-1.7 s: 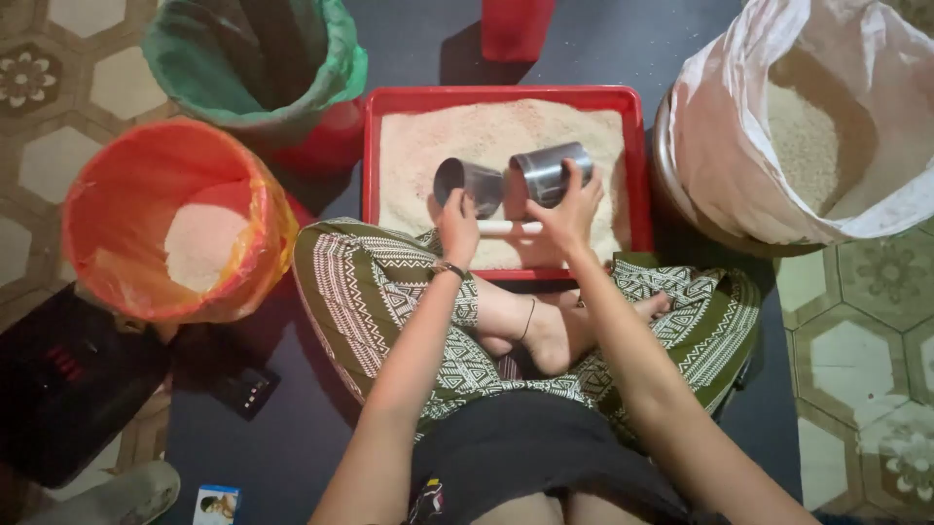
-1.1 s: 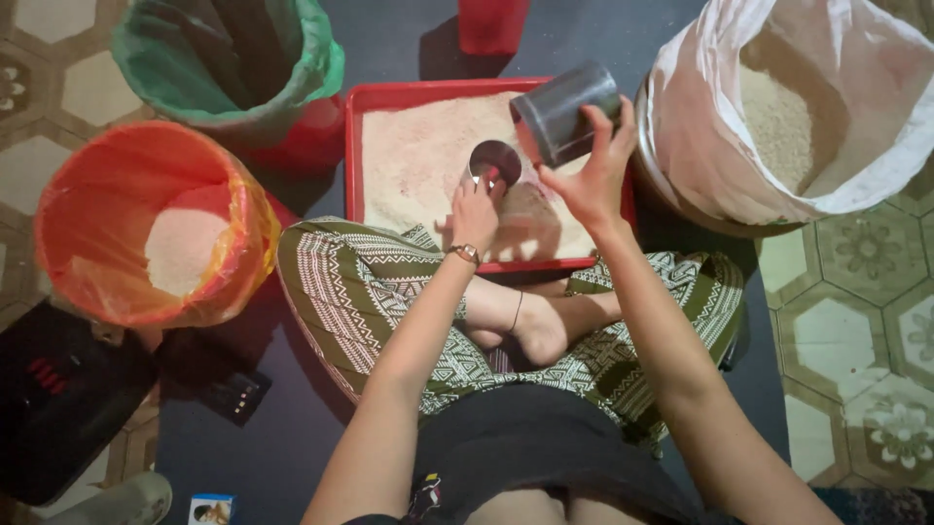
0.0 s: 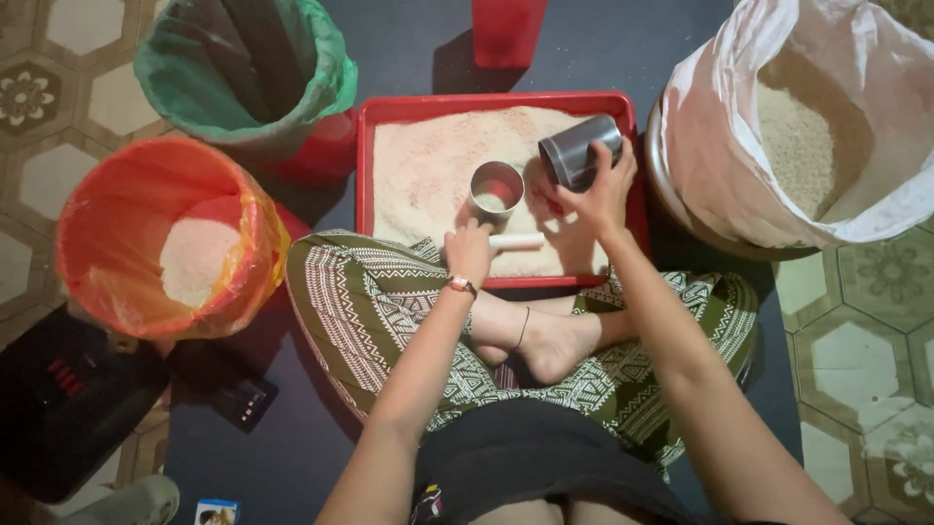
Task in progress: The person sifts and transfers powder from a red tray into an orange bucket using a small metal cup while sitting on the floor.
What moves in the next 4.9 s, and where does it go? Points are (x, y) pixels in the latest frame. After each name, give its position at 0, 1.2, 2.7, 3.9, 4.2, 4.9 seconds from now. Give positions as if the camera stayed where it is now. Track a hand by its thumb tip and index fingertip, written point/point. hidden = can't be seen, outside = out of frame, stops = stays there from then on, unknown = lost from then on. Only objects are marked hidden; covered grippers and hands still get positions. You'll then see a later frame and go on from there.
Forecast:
small metal cup with handle: (496, 191) (496, 191) (446, 148) (104, 199) (306, 124) (451, 170)
large dark metal can: (581, 153) (577, 157) (577, 157) (577, 157) (571, 155) (578, 130)
white leveling stick: (504, 241) (498, 194) (498, 226) stops
left hand: (496, 246)/(490, 233) (487, 205)/(485, 191) (440, 178)/(443, 176) (121, 253)/(133, 235) (270, 141)/(278, 144) (438, 167)/(441, 168)
right hand: (553, 191)/(591, 142) (635, 208)/(648, 196) (636, 222)/(651, 212) (612, 206)/(635, 182) (541, 191)/(593, 141) (545, 170)/(586, 116)

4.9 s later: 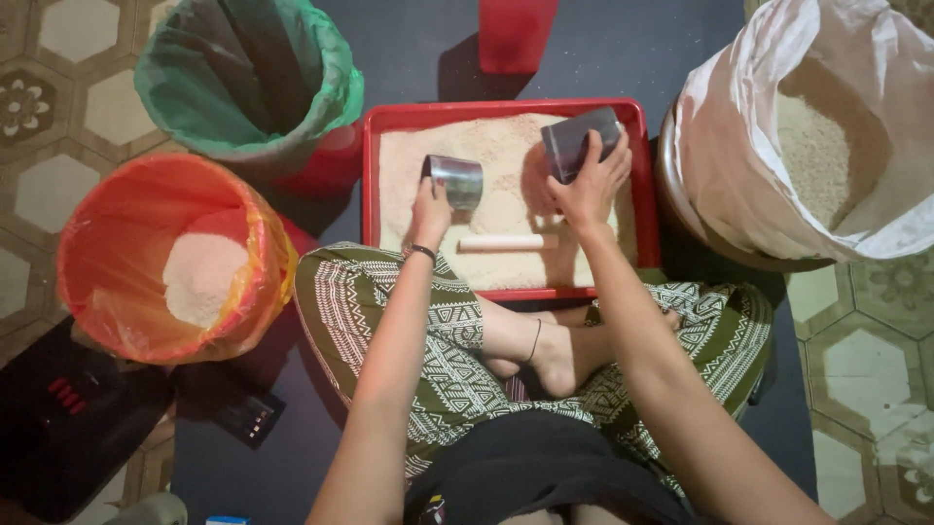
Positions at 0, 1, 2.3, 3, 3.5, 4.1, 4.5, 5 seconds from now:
small metal cup with handle: (454, 182) (511, 189) (512, 201) (512, 201) (512, 201) (512, 198) (473, 179) (173, 213)
large dark metal can: (582, 143) (579, 134) (596, 196) stops
white leveling stick: (506, 242) hidden (513, 235) (497, 171) (510, 198) (493, 244) stops
left hand: (441, 179)/(444, 180) (508, 217)/(503, 206) (493, 254)/(486, 239) (485, 195)/(477, 176) (489, 213)/(489, 198) (516, 229)/(521, 222) (474, 202)/(473, 198) (171, 270)/(137, 265)
right hand: (549, 183)/(591, 130) (555, 188)/(596, 130) (566, 233)/(611, 192) stops

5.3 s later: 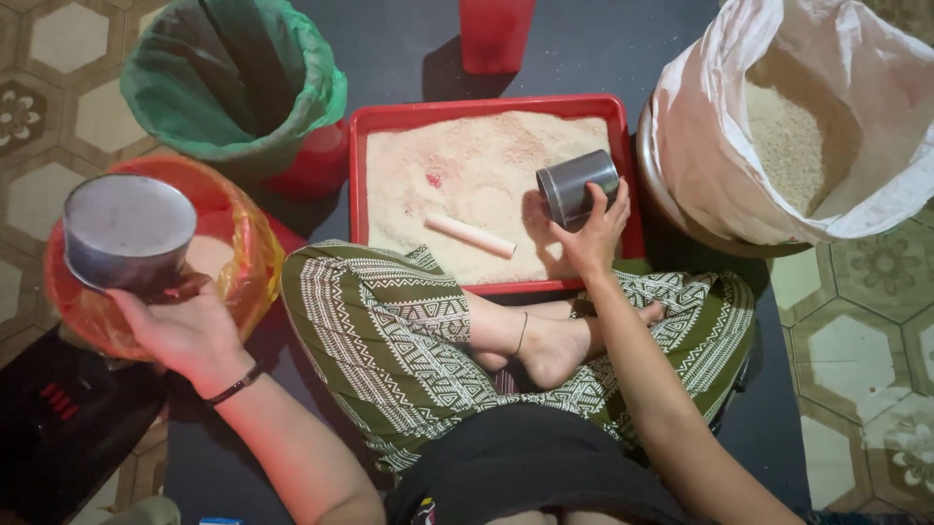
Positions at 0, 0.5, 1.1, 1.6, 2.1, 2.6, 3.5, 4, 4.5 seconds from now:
small metal cup with handle: (128, 233) (119, 159) (424, 148) (469, 194) (474, 206) (501, 194) (500, 202) stops
large dark metal can: (578, 187) (576, 187) (576, 189) (572, 188) (573, 187) (583, 149) (545, 140) (586, 193) (588, 191)
white leveling stick: (471, 236) (471, 236) (471, 236) (471, 236) (471, 236) (471, 236) (483, 254) (498, 203) (504, 180)
left hand: (114, 291)/(127, 262) (106, 234)/(130, 203) (430, 154)/(428, 150) (465, 198)/(462, 191) (473, 221)/(473, 213) (504, 219)/(507, 218) (465, 236)/(463, 239) (486, 207)/(481, 196) (490, 190)/(486, 175)
right hand: (552, 224)/(590, 183) (551, 224)/(588, 182) (546, 225)/(586, 186) (541, 223)/(581, 184) (545, 210)/(597, 180) (549, 190)/(612, 145) (531, 193)/(548, 153) (560, 232)/(593, 189) (559, 228)/(596, 188)

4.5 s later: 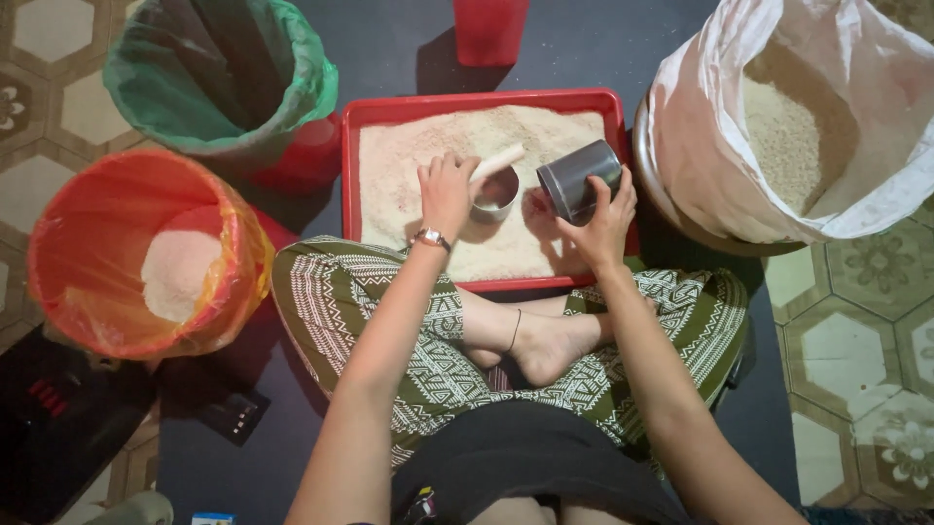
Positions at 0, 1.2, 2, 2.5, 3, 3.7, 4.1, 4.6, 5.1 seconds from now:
small metal cup with handle: (493, 191) (489, 189) (490, 189) (482, 191) (327, 172) (111, 225) (310, 153) (472, 180) (474, 190)
white leveling stick: (490, 165) (491, 225) stops
left hand: (483, 178)/(479, 163) (495, 221)/(492, 213) (497, 226)/(494, 214) (487, 213)/(487, 210) (318, 213)/(320, 200) (130, 267)/(142, 249) (274, 185)/(280, 183) (482, 210)/(487, 206) (413, 177)/(445, 157)
right hand: (552, 217)/(589, 176) (553, 215)/(590, 174) (551, 216)/(590, 175) (553, 217)/(591, 175) (551, 215)/(591, 174) (558, 217)/(588, 175) (549, 218)/(589, 177) (550, 214)/(590, 172) (466, 262)/(489, 201)

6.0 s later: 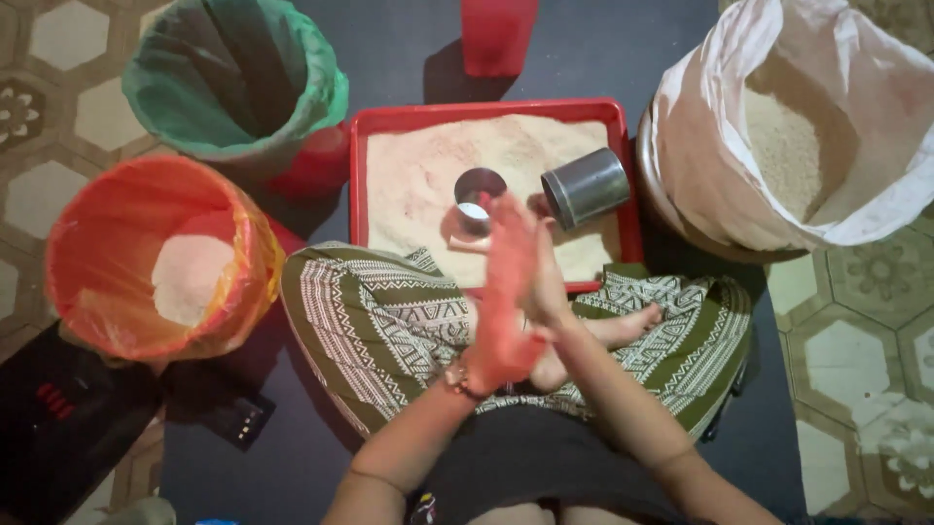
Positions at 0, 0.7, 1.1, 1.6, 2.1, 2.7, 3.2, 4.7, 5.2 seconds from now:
small metal cup with handle: (479, 197) (479, 192) (478, 191) (478, 191) (472, 192) (394, 173) (448, 171) (497, 187) (496, 194)
large dark metal can: (585, 187) (585, 183) (589, 180) (589, 181) (589, 181) (587, 180) (589, 181) (555, 140) (530, 138)
left hand: (549, 339)/(536, 214) (494, 228)/(494, 210) (500, 227)/(495, 214) (499, 228)/(494, 214) (485, 217)/(487, 216) (397, 181)/(394, 174) (466, 188)/(467, 191) (510, 212)/(511, 211) (509, 263)/(503, 255)
right hand: (552, 215)/(509, 195) (564, 207)/(603, 168) (554, 218)/(603, 172) (561, 220)/(604, 171) (561, 224)/(604, 170) (560, 222)/(607, 170) (562, 222)/(606, 170) (528, 197)/(580, 137) (520, 193)/(530, 148)

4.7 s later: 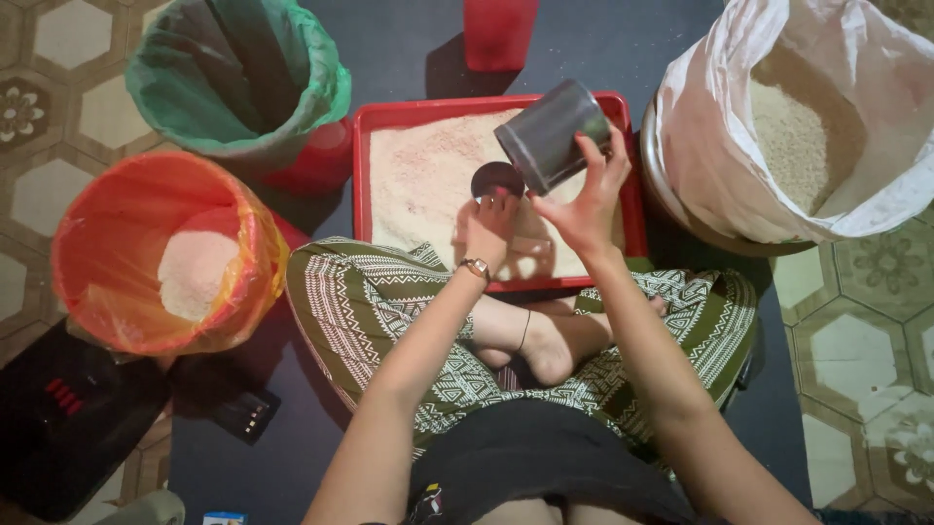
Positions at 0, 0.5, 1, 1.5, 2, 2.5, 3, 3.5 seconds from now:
small metal cup with handle: (496, 185) (496, 191) (496, 191) (496, 191) (496, 191) (500, 189) (454, 182) (151, 207)
large dark metal can: (553, 136) (527, 134) (584, 181) (581, 184) (584, 181) (582, 183) (575, 186) (575, 186)
white leveling stick: (518, 244) (518, 244) (510, 240) (511, 204) (512, 160) (504, 246) stops
left hand: (510, 210)/(511, 208) (509, 261)/(503, 253) (506, 246)/(503, 227) (501, 218)/(495, 204) (489, 175)/(491, 156) (512, 227)/(509, 192) (449, 218)/(451, 210) (128, 255)/(130, 235)
right hand: (527, 193)/(578, 132) (519, 189)/(528, 144) (558, 220)/(599, 176) (549, 219)/(593, 178) (551, 219)/(598, 176) (553, 226)/(597, 179) (571, 262)/(594, 224) (696, 323)/(717, 296)

